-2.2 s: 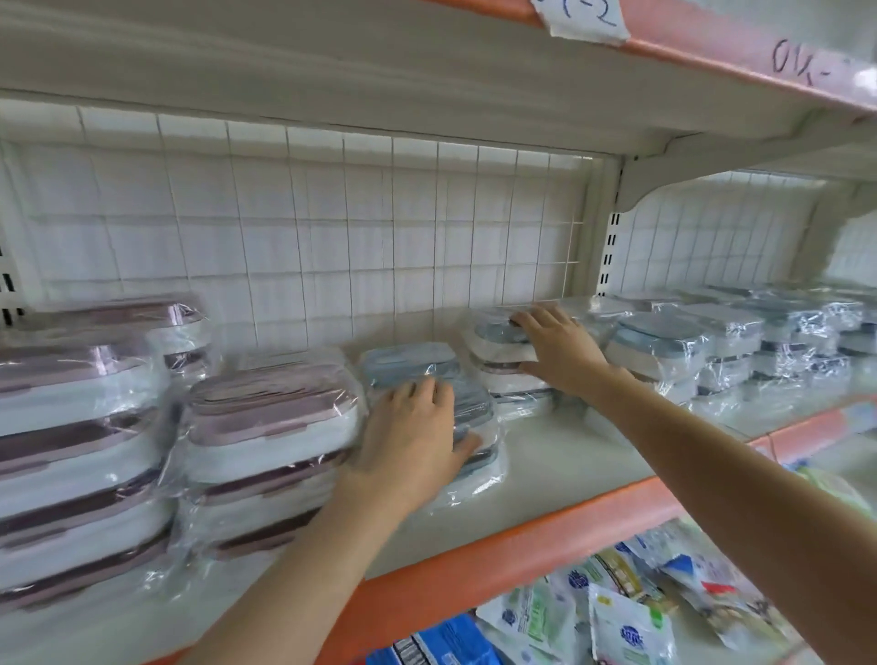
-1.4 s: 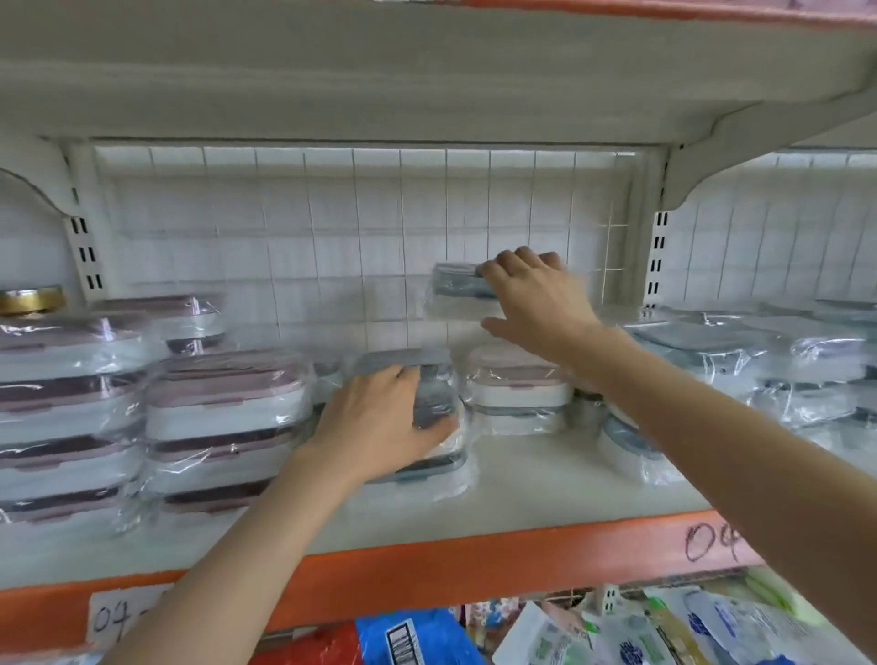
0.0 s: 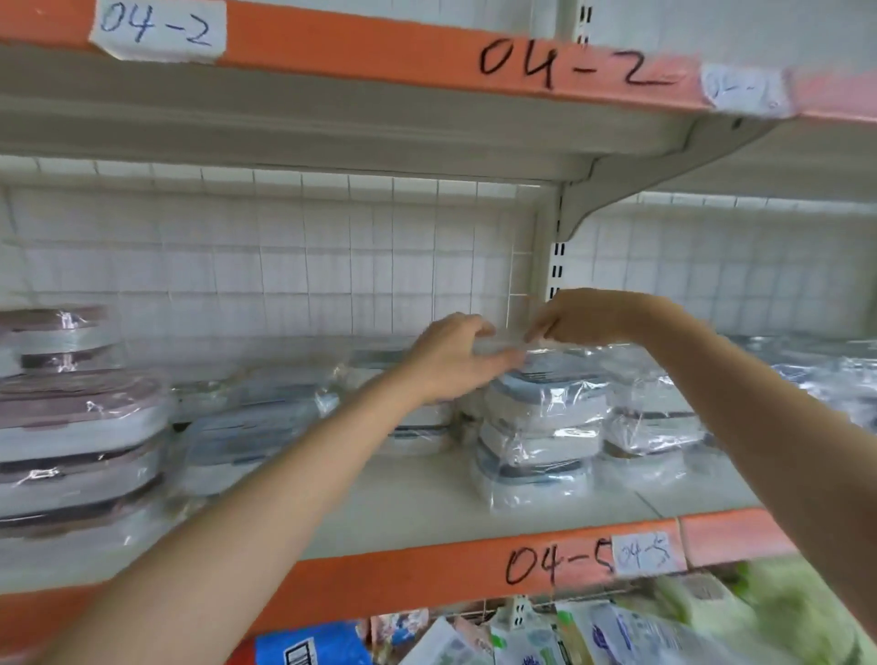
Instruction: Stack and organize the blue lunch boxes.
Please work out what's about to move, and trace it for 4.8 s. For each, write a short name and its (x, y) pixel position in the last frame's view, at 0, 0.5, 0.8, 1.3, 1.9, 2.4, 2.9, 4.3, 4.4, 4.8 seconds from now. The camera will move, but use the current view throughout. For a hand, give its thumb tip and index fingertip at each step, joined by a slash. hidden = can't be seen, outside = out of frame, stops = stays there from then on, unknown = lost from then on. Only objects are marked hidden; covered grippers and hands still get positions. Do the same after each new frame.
large blue-lid lunch box: (544, 389) (458, 361) (402, 423) (412, 475) stops
green-lid lunch box: (541, 439) (541, 439) (537, 430) (467, 358) (241, 340) (168, 369) hidden (180, 365) stops
green-lid lunch box: hidden hidden (496, 392) (496, 392) (496, 392) (496, 392) (496, 392) (496, 392) (496, 392) (506, 363)
left hand: (529, 354)/(494, 332) (477, 362)/(448, 308) (411, 434)/(408, 380) (412, 461)/(405, 414) (123, 376)/(103, 393) (124, 371)/(92, 380) (234, 355)/(226, 361) (485, 391)/(488, 370) (470, 379)/(473, 352) (414, 380)/(416, 334)
right hand: (554, 325)/(523, 335) (577, 391)/(527, 365) (548, 463)/(508, 383) (461, 377)/(455, 307) (223, 351)/(257, 314) (170, 335)/(175, 338) (400, 326)/(379, 313) (521, 375)/(504, 342) (515, 364)/(502, 334) (503, 384)/(498, 338)

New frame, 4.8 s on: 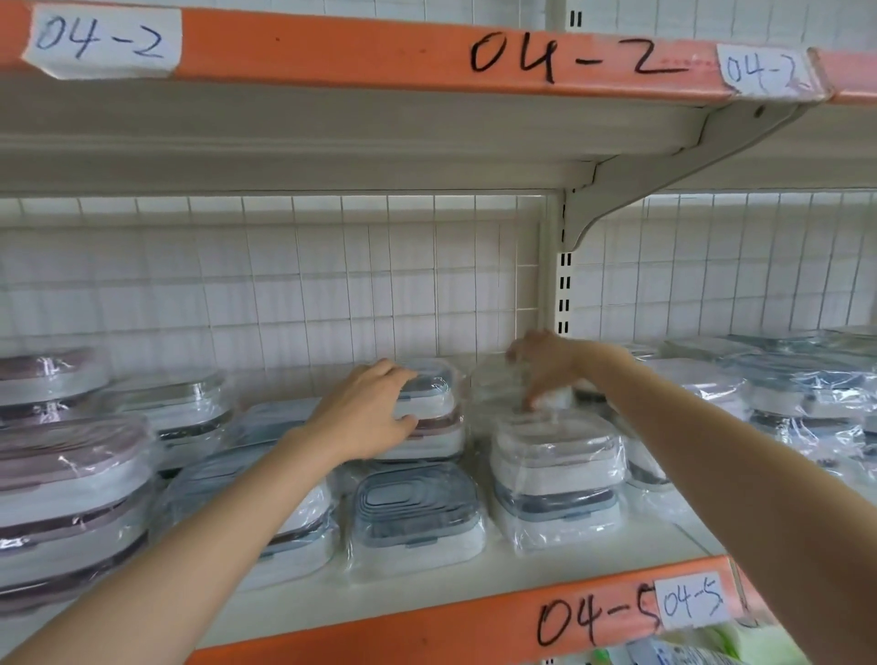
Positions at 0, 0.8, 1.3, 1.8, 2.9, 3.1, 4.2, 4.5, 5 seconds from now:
small blue-lid lunch box: (422, 388) (422, 388) (422, 388) (387, 398) (292, 396) stops
green-lid lunch box: (518, 384) (190, 363) (125, 372) (137, 366) stops
pink-lid lunch box: (429, 439) (429, 439) (429, 439) (429, 439) (411, 417) (429, 365) (86, 407) (61, 407) (61, 407)
small blue-lid lunch box: hidden hidden hidden hidden (398, 457) (398, 457) (398, 457) (398, 457) (404, 403)
left hand: (420, 409)/(419, 358) (115, 407)/(88, 432) (99, 413)/(76, 434) (150, 414)/(160, 424) (327, 500)/(326, 431) (333, 486)/(323, 423) (5, 405)/(106, 376) (185, 401)/(225, 374) (423, 525)/(391, 469)
right hand: (516, 406)/(507, 356) (203, 362)/(246, 319) (186, 346)/(198, 334) (381, 415)/(387, 365) (408, 438)/(417, 381) (419, 386)/(436, 330) (314, 401)/(313, 372) (407, 432)/(414, 396) (406, 433)/(417, 381)

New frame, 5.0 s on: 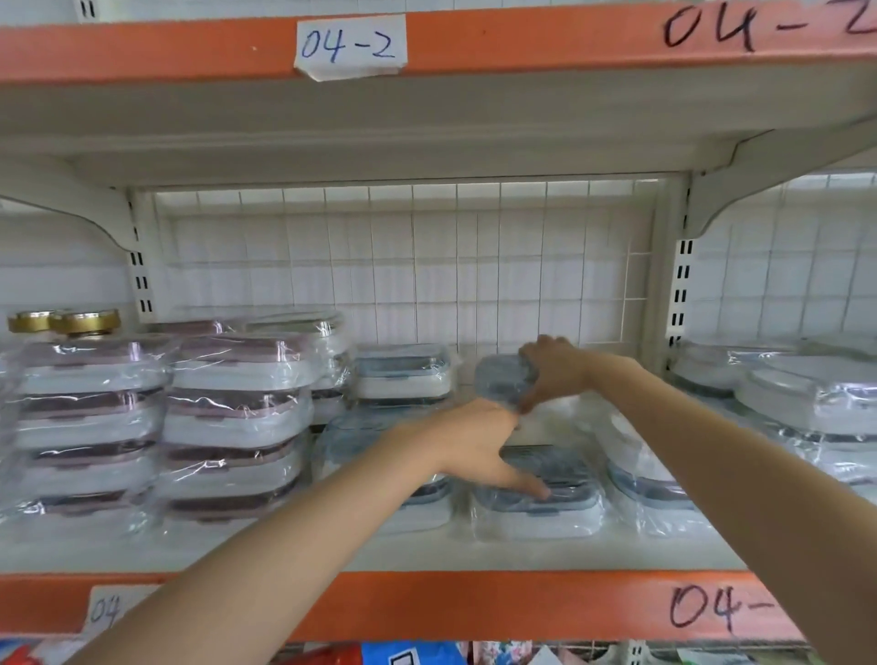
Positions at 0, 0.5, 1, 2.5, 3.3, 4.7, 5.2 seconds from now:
large blue-lid lunch box: (537, 494) (505, 374) (389, 407) (381, 411) stops
large blue-lid lunch box: (660, 503) (660, 503) (660, 503) (660, 503) (660, 503) (641, 488) (588, 491)
beige-lid lunch box: (641, 441) (641, 441) (641, 441) (602, 415) (530, 431) stops
small blue-lid lunch box: (518, 381) (556, 339) (450, 318) (386, 335) stops
green-lid lunch box: hidden hidden hidden (741, 403) (615, 421) (647, 437) (647, 437)
beige-lid lunch box: (811, 394) (811, 394) (811, 394) (811, 394) (811, 394) (866, 410) (856, 414)
left hand: (546, 495)/(505, 443) (502, 405)/(482, 335) (388, 404)/(400, 365) (611, 435)/(568, 381) (522, 442)/(526, 406) (695, 518)/(637, 459) (635, 517)/(595, 451)
right hand: (512, 412)/(520, 364) (552, 352)/(559, 320) (438, 340)/(461, 296) (710, 361)/(669, 353) (620, 442)/(602, 397) (794, 439)/(754, 349) (799, 452)/(742, 348)

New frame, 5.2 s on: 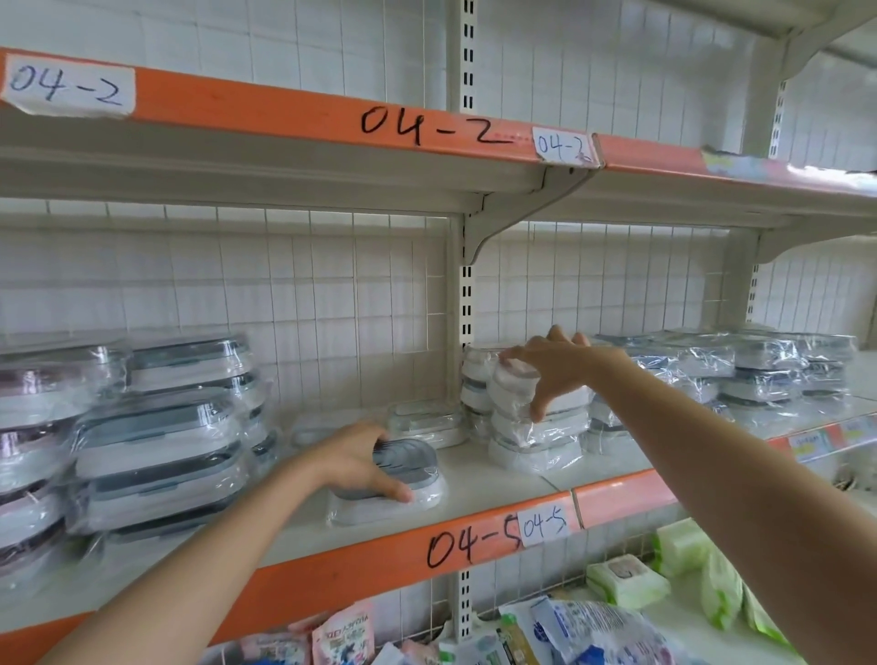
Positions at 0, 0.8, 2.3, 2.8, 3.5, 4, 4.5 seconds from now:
large blue-lid lunch box: (388, 480) (186, 345) (154, 389) stops
beige-lid lunch box: (537, 388) (387, 371) (324, 410) stops
green-lid lunch box: (540, 426) (540, 426) (530, 416) (438, 419) (374, 477) (418, 350) (426, 375)
green-lid lunch box: (536, 455) (536, 455) (536, 455) (513, 453) (423, 395) (424, 406) (424, 406)
left hand: (417, 492)/(395, 445) (214, 356)/(213, 308) (521, 429)/(486, 377) (455, 438)/(434, 385) (388, 514)/(386, 435) (432, 370)/(408, 327) (442, 395)/(421, 356)
right hand: (527, 421)/(497, 349) (349, 384)/(361, 328) (547, 389)/(518, 389) (525, 466)/(500, 414) (427, 411)/(418, 369) (499, 353)/(490, 324) (498, 382)/(494, 343)

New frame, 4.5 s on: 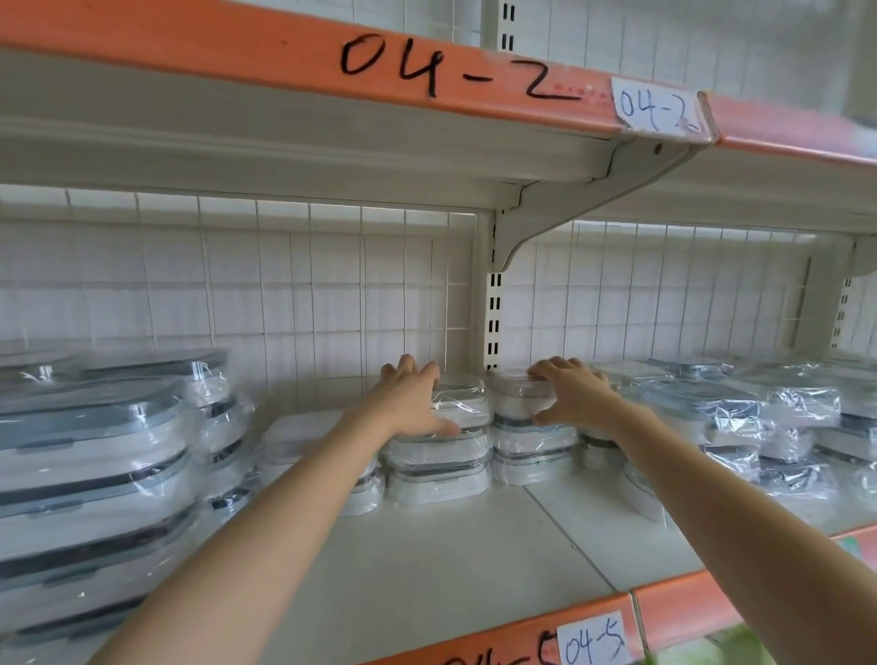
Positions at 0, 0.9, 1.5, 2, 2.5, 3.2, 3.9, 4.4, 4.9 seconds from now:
beige-lid lunch box: (528, 394) (526, 395) (535, 376) (416, 365) (412, 371) (404, 371) (453, 366) (388, 328) (328, 407)
left hand: (460, 434)/(437, 380) (458, 424)/(432, 371) (413, 392)/(404, 348) (296, 390)/(327, 359) (354, 482)/(364, 460) (368, 511)/(383, 496) (464, 390)/(440, 320) (391, 356)/(367, 307) (321, 427)/(319, 375)
right hand: (530, 418)/(526, 367) (524, 415)/(528, 369) (530, 396)/(538, 349) (426, 383)/(416, 331) (441, 384)/(441, 328) (514, 494)/(502, 462) (526, 442)/(515, 401) (526, 432)/(511, 412) (526, 442)/(512, 409)

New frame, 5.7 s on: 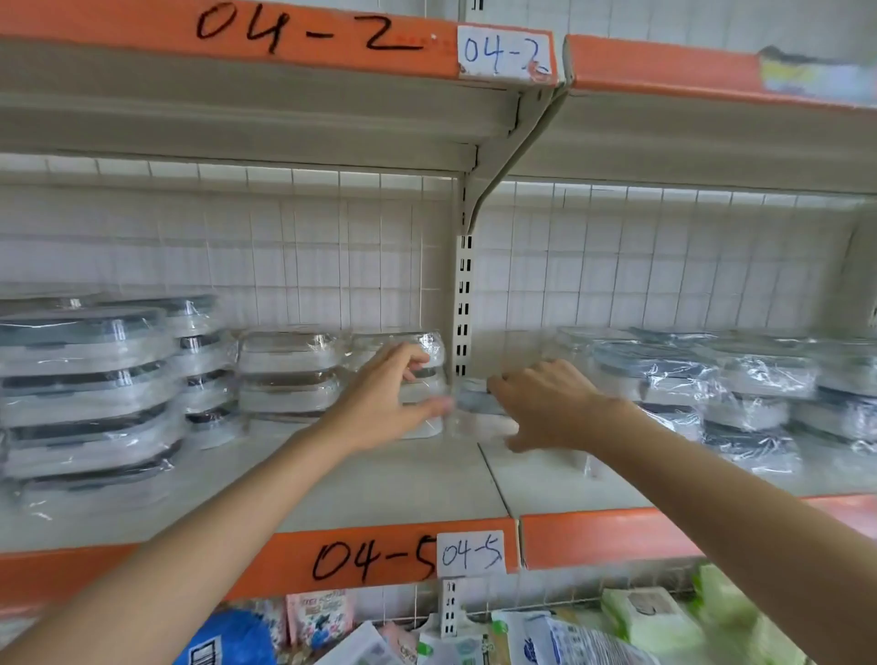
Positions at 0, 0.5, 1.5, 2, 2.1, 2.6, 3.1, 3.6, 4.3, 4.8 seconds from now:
small blue-lid lunch box: (491, 409) (435, 457) (356, 460) (346, 458) (348, 457) (375, 462) (503, 455) (500, 455) (456, 475) (325, 480)
green-lid lunch box: (483, 417) (483, 417) (481, 363) (390, 317) stops
blue-lid lunch box: (655, 372) (655, 372) (655, 372) (655, 372) (655, 372) (655, 372) (655, 372) (605, 371) (455, 421) (331, 425)
left hand: (458, 402)/(433, 354) (425, 478)/(415, 419) (363, 474)/(364, 412) (359, 462)/(358, 419) (359, 463)/(357, 418) (389, 477)/(380, 415) (526, 467)/(507, 419) (526, 477)/(484, 398) (438, 470)/(428, 375) (344, 474)/(338, 374)
right hand: (497, 432)/(497, 394) (520, 392)/(501, 359) (465, 387)/(470, 317) (399, 326)/(396, 298) (401, 322)/(395, 293) (434, 362)/(426, 323) (626, 336)/(612, 327) (582, 407)/(580, 338) (494, 467)/(461, 383) (343, 464)/(333, 376)

